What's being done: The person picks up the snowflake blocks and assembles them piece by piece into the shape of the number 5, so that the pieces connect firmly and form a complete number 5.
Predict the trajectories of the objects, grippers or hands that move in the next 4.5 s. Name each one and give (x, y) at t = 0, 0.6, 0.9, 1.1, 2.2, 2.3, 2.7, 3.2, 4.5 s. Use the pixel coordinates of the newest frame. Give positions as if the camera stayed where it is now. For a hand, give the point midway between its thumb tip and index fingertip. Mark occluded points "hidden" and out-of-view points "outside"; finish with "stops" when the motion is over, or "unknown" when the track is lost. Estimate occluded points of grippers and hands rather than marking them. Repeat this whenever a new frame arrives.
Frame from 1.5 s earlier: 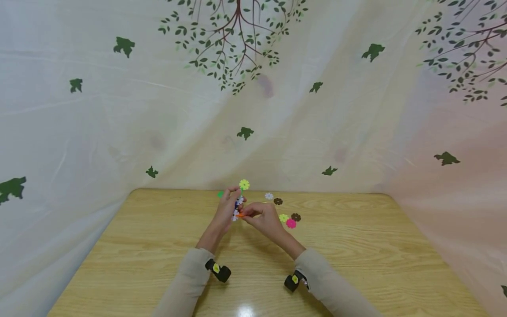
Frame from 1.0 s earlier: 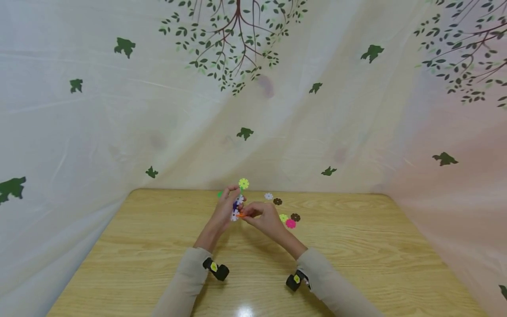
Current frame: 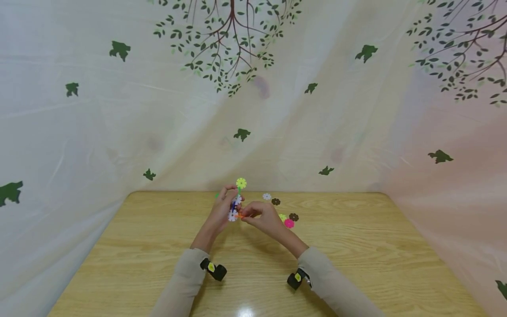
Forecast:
multicolored snowflake block assembly: (235, 206) (240, 211) (241, 213) (242, 214) (242, 213) (240, 212) (233, 207) (231, 207) (226, 204)
yellow snowflake block: (241, 183) (252, 191) (255, 195) (255, 197) (255, 192) (251, 189) (242, 184) (239, 183) (230, 180)
orange snowflake block: (240, 216) (239, 221) (240, 226) (240, 227) (242, 226) (241, 223) (235, 218) (234, 216) (232, 213)
left hand: (238, 189) (248, 196) (251, 199) (253, 201) (252, 196) (249, 194) (239, 190) (238, 189) (229, 185)
right hand: (242, 217) (260, 187) (260, 191) (259, 192) (259, 189) (260, 189) (267, 207) (274, 221) (270, 217)

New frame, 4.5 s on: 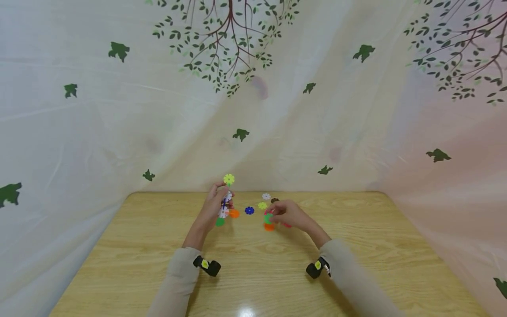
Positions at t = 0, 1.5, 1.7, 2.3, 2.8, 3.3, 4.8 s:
yellow snowflake block: (229, 180) (226, 178) (227, 178) (230, 177) (230, 178) (235, 179) (240, 185)
green snowflake block: (269, 218) (241, 210) (241, 210) (239, 209) (239, 210) (239, 215) (234, 222)
left hand: (228, 185) (225, 184) (227, 184) (229, 183) (230, 183) (233, 186) (237, 191)
right hand: (269, 216) (242, 209) (242, 209) (241, 209) (242, 209) (243, 212) (271, 229)

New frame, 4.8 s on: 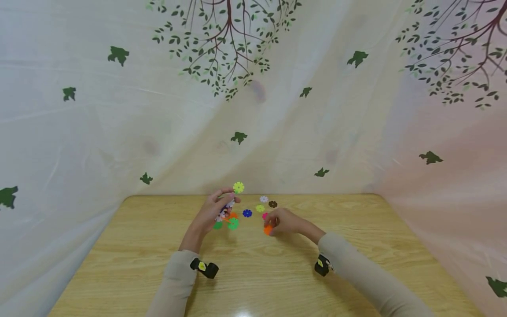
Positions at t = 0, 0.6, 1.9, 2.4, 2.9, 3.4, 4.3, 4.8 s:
yellow snowflake block: (238, 188) (232, 183) (225, 181) (226, 180) (226, 180) (226, 178) hidden hidden
green snowflake block: (233, 225) (233, 220) (232, 214) (232, 215) (232, 213) (232, 209) (241, 207) (242, 207)
orange snowflake block: (269, 230) (260, 222) (241, 214) (241, 214) (241, 213) (242, 208) (251, 206) (251, 205)
left hand: (235, 193) (230, 189) (224, 186) (224, 186) (225, 185) (224, 184) (235, 191) (236, 192)
right hand: (268, 231) (260, 221) (241, 215) (241, 216) (241, 214) (243, 210) (250, 206) (250, 206)

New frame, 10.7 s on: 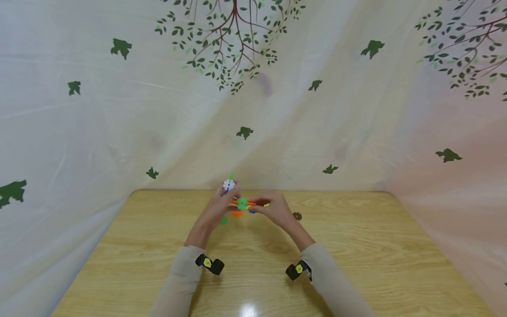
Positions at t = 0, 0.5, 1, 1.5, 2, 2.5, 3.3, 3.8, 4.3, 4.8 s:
multicolored snowflake block assembly: (230, 192) (223, 191) (224, 193) (228, 198) (237, 206) (240, 206) (241, 207) (242, 207) (243, 214) (247, 214)
yellow snowflake block: (249, 207) (249, 207) (246, 206) (248, 200) (259, 189) (261, 191) (261, 194) (260, 193) (254, 196) (255, 193)
orange snowflake block: (234, 203) (225, 204) (224, 204) (225, 208) (232, 216) (235, 217) (238, 217) (239, 217) (243, 228) (246, 220)
green snowflake block: (242, 203) (233, 204) (233, 205) (233, 212) (239, 222) (241, 223) (242, 223) (243, 224) (252, 232) (259, 226)
orange snowflake block: (252, 203) (242, 206) (241, 208) (240, 216) (245, 229) (247, 231) (247, 230) (248, 230) (259, 236) (265, 228)
left hand: (239, 185) (228, 180) (230, 181) (236, 188) (248, 197) (252, 199) (253, 202) (254, 201) (260, 211) (260, 219)
right hand: (249, 204) (250, 202) (247, 205) (249, 199) (259, 187) (260, 187) (262, 191) (262, 191) (254, 191) (254, 187)

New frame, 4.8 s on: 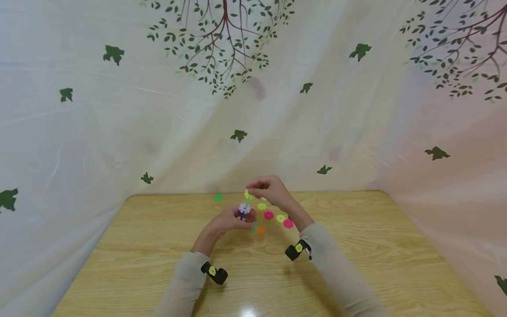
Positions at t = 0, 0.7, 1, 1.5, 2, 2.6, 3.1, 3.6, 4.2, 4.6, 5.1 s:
multicolored snowflake block assembly: (242, 216) (238, 202) (230, 199) (227, 198) (225, 196) (223, 195) (222, 196) (223, 195) (226, 195) (223, 193) (230, 183)
yellow snowflake block: (249, 195) (240, 179) (233, 176) (230, 175) (229, 172) (225, 170) (224, 171) (225, 170) (229, 171) (228, 170) (246, 166)
orange snowflake block: (241, 222) (244, 210) (236, 207) (233, 205) (231, 203) (229, 203) (229, 203) (229, 204) (231, 204) (228, 203) hidden
green snowflake block: (254, 228) (252, 211) (244, 207) (241, 206) (239, 204) (238, 203) (237, 202) (238, 203) (240, 203) (237, 202) (236, 198)
orange snowflake block: (261, 230) (261, 213) (252, 209) (251, 209) (248, 207) (247, 204) (247, 204) (247, 204) (249, 205) (246, 204) (241, 204)
pink snowflake block: (288, 224) (288, 224) (288, 224) (287, 223) (285, 221) (260, 202) (255, 203) (255, 203) (256, 204) (252, 205) (247, 208)
left hand: (255, 221) (251, 212) (245, 208) (242, 208) (241, 206) (240, 204) (239, 203) (240, 203) (243, 204) (241, 203) (234, 190)
right hand: (249, 189) (268, 194) (286, 215) (288, 223) (286, 219) (261, 201) (257, 203) (255, 203) (257, 203) (254, 204) (248, 209)

